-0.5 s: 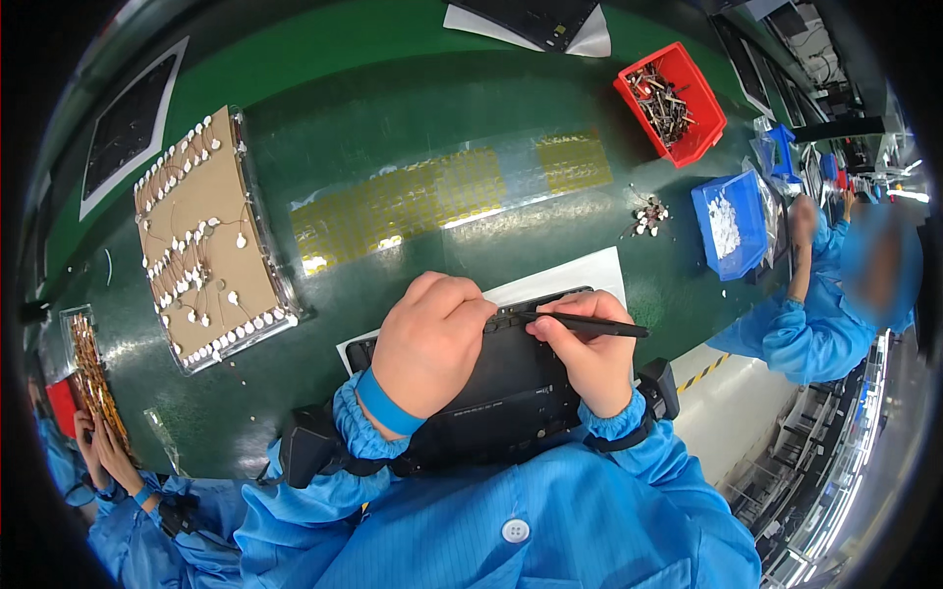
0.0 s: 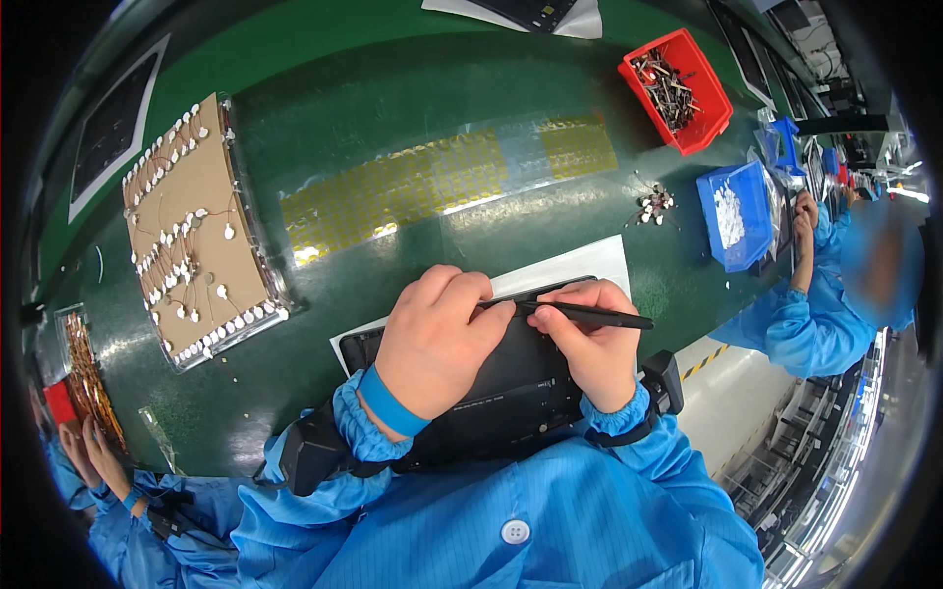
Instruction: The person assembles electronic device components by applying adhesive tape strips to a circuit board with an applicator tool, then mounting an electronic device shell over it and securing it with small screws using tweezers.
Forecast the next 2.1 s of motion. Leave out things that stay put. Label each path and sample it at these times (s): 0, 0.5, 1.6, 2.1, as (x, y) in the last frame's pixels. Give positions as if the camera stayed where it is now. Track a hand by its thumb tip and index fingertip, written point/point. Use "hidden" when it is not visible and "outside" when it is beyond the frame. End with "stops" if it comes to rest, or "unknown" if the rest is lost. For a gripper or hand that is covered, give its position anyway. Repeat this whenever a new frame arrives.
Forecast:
black device shell: (483, 371) (483, 371) (531, 320) (206, 17)
white protective sheet: (494, 353) (494, 353) (551, 297) (220, 17)
black tweezers: (592, 314) (593, 314) (711, 323) (656, 276)
left hand: (483, 325)/(505, 306) (484, 324)/(496, 297) (437, 239)/(449, 212) (163, 1)/outside
right hand: (543, 313)/(559, 300) (539, 313)/(557, 300) (690, 305)/(706, 304) (625, 258)/(646, 256)

